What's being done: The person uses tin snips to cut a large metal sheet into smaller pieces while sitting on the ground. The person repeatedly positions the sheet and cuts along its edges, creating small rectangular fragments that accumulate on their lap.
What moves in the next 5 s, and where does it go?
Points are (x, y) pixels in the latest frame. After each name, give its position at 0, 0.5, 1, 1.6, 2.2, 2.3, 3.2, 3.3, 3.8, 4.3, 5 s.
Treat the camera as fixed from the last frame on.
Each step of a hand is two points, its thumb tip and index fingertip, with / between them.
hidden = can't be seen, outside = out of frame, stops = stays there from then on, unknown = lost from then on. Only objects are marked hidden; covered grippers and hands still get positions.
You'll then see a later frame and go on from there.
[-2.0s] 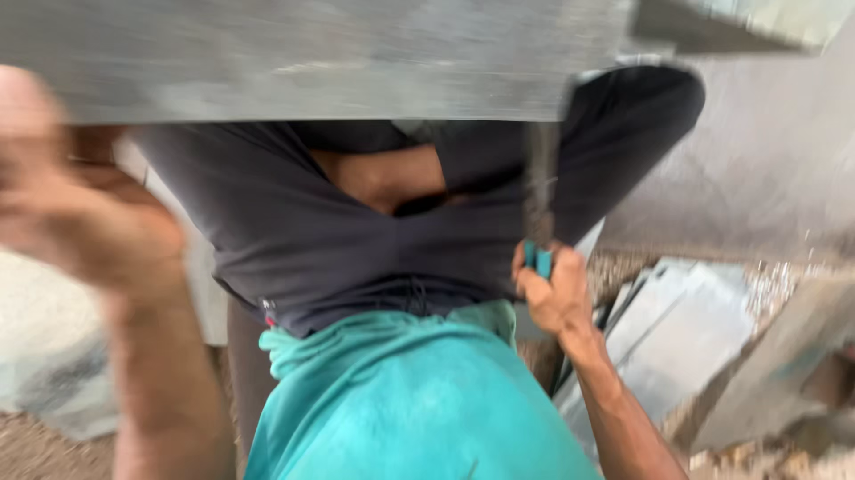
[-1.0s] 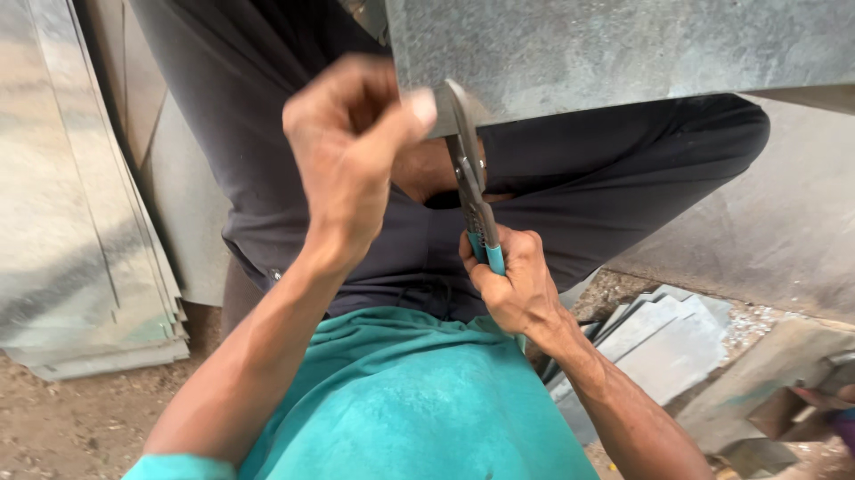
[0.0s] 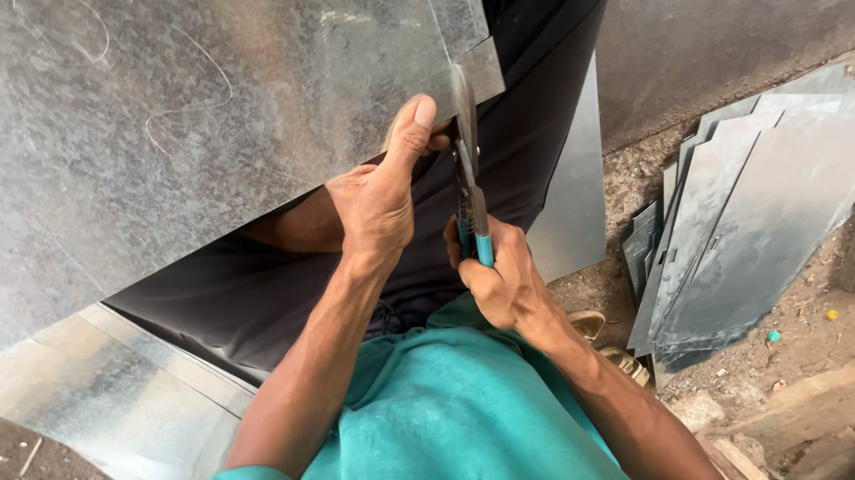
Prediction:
tin snips with teal handles: (470, 180) (540, 171) (488, 159) (298, 220) (255, 209) (265, 207) (440, 171) (439, 170) (468, 185) (426, 189) (301, 201)
galvanized metal sheet with slot: (200, 117) (139, 93) (75, 81) (18, 28) outside outside (162, 154) (168, 151) (113, 165) (37, 189) (154, 61)
left hand: (418, 118)/(418, 100) (466, 33)/(435, 6) outside (108, 222)/(102, 204) (100, 222)/(110, 217) (60, 214)/(70, 210) (378, 113)/(379, 91) (383, 121)/(385, 101) (360, 103)/(386, 96) outside (177, 211)/(180, 201)
right hand: (472, 262)/(457, 242) (538, 237)/(525, 224) (498, 236)/(493, 231) (347, 320)/(321, 273) (302, 303)/(295, 280) (309, 289)/(312, 285) (435, 265)/(418, 212) (438, 264)/(422, 224) (484, 246)/(479, 235) (445, 261)/(441, 253) (356, 284)/(339, 268)

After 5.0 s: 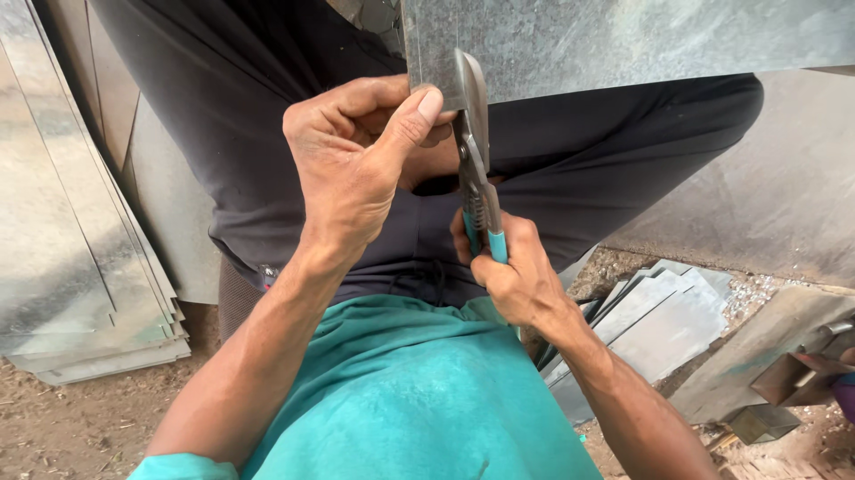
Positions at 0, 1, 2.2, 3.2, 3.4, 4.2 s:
tin snips with teal handles: (477, 171) (593, 221) (560, 210) (573, 213) (575, 199) (556, 169)
galvanized metal sheet with slot: (621, 43) outside outside (687, 356) stops
left hand: (419, 117)/(419, 109) (614, 157)/(606, 141) (736, 82)/(699, 147) outside unknown
right hand: (483, 266)/(464, 242) (554, 292)/(546, 243) (535, 265)/(531, 250) (538, 261)/(524, 248) (542, 250)/(527, 239) (532, 248)/(519, 234)

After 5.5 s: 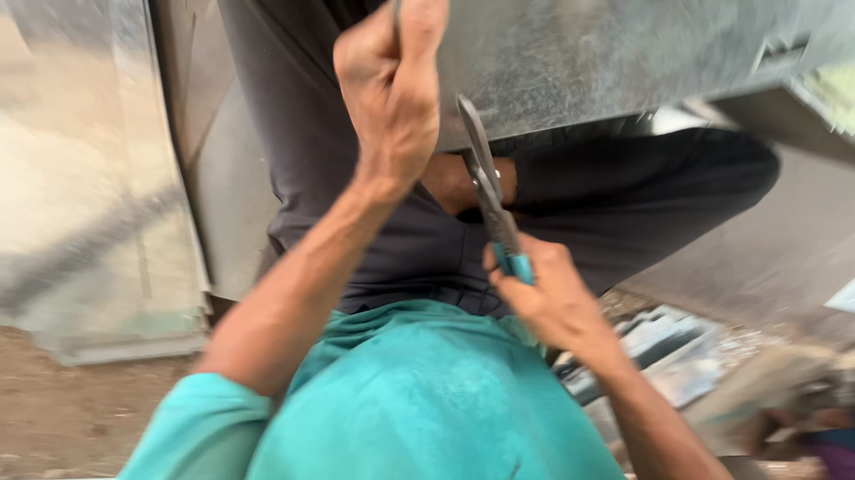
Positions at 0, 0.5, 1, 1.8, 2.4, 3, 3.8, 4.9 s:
tin snips with teal handles: (489, 197) (585, 253) (583, 243) (536, 241) (492, 197) (536, 250) (587, 262) (568, 244)
galvanized metal sheet with slot and orange stamp: (621, 60) (478, 108) (478, 110) (541, 115) (637, 113) (601, 127) (533, 106) (527, 65)
left hand: outside/(427, 63) (611, 190)/(613, 172) (609, 190)/(606, 171) (349, 86)/(345, 77) (457, 137)/(460, 125) (536, 91)/(513, 149) (611, 213)/(606, 197) (352, 68)/(360, 59)
right hand: (510, 286)/(498, 267) (541, 321)/(541, 266) (565, 289)/(533, 274) (519, 302)/(508, 293) (486, 288)/(465, 245) (529, 323)/(500, 281) (556, 321)/(541, 300) (539, 303)/(528, 296)

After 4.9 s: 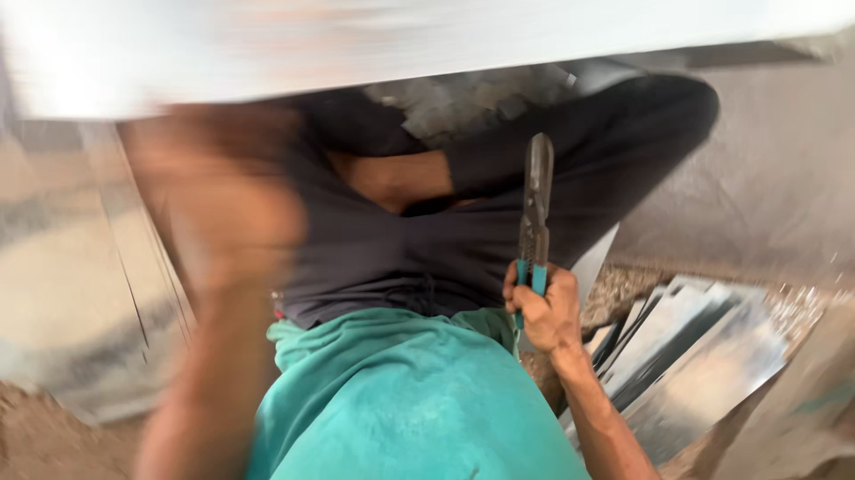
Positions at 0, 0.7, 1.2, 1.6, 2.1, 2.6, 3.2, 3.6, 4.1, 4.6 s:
tin snips with teal handles: (534, 224) (449, 196) (460, 193) (565, 263) (559, 235) (581, 270) (509, 240) (456, 207) (459, 204) (533, 262)
galvanized metal sheet with slot and orange stamp: (374, 40) (529, 14) (507, 28) (410, 97) (391, 116) (392, 92) (577, 78) (580, 86) (568, 97) (519, 110)
left hand: (208, 80)/(224, 74) (357, 139)/(361, 126) (297, 24)/(314, 67) (533, 161)/(536, 159) (551, 178)/(550, 164) (581, 187)/(582, 173) (404, 138)/(417, 146) (403, 146)/(397, 142) (411, 145)/(405, 142) (474, 96)/(474, 156)
right hand: (519, 290)/(508, 286) (463, 288)/(440, 241) (483, 264)/(475, 263) (528, 329)/(520, 281) (522, 304)/(512, 278) (560, 312)/(553, 300) (510, 314)/(491, 282) (457, 302)/(431, 251) (467, 287)/(451, 274) (522, 323)/(493, 284)

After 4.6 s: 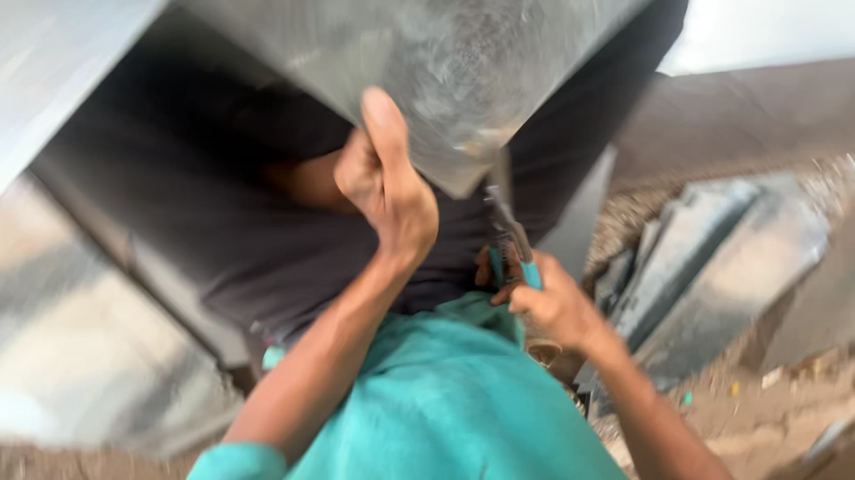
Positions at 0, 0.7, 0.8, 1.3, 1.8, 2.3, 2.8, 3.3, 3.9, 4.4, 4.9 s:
tin snips with teal handles: (508, 227) (544, 212) (538, 207) (551, 230) (481, 248) (490, 196) (499, 173) (355, 186) (284, 169) (319, 165) (455, 155)
galvanized metal sheet with slot and orange stamp: (448, 67) (315, 87) (315, 85) (306, 38) (463, 91) (714, 269) stops
galvanized metal sheet with slot: (60, 67) hidden hidden hidden hidden hidden (9, 57) outside outside (119, 33) (210, 116)
left hand: (369, 86)/(399, 147) (528, 159)/(525, 142) (536, 154)/(534, 137) (565, 151)/(547, 130) (535, 252)/(533, 214) (619, 471)/(651, 445) outside/(55, 79) (23, 166)/(9, 132) (89, 176)/(95, 155) (53, 114)/(88, 138) (384, 90)/(394, 73)
right hand: (508, 295)/(474, 257) (522, 289)/(507, 262) (509, 277)/(498, 272) (529, 279)/(524, 269) (478, 254)/(475, 241) (493, 258)/(487, 250) (496, 241)/(489, 234) (410, 273)/(381, 229) (328, 273)/(311, 229) (388, 234)/(373, 224) (443, 253)/(424, 195)

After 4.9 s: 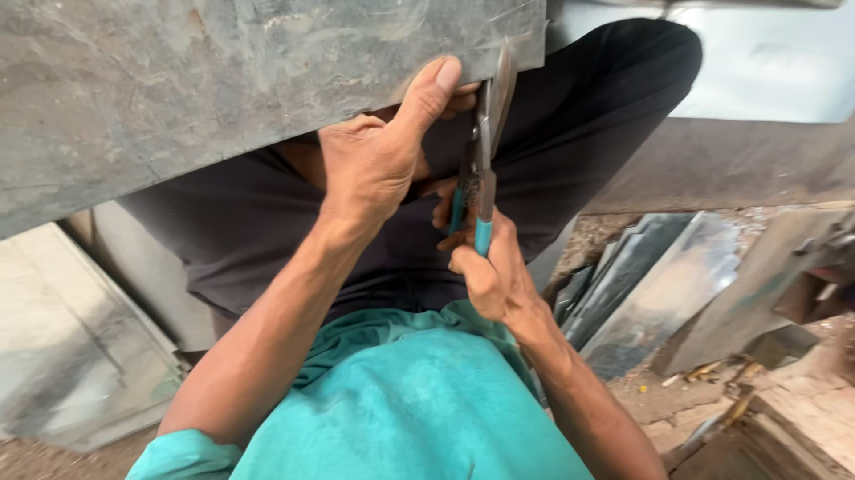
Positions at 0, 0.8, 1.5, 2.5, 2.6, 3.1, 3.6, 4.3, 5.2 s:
tin snips with teal handles: (484, 160) (507, 155) (477, 152) (395, 158) (398, 154) (535, 189) (529, 180) (541, 183) (500, 167)
galvanized metal sheet with slot: (240, 80) (184, 88) (181, 48) outside outside (334, 24) (333, 52) (292, 27) outside
left hand: (441, 86)/(445, 68) outside/(445, 48) outside (250, 145)/(256, 134) (247, 136)/(252, 132) (485, 103)/(480, 91) (514, 124)/(510, 108) (571, 54)/(549, 83) outside
right hand: (461, 257)/(443, 195) (532, 226)/(535, 210) (474, 232)/(464, 226) (443, 236)/(426, 228) (443, 227)/(434, 228) (513, 275)/(487, 222) (510, 263)/(496, 209) (541, 246)/(534, 235) (496, 233)/(488, 229)

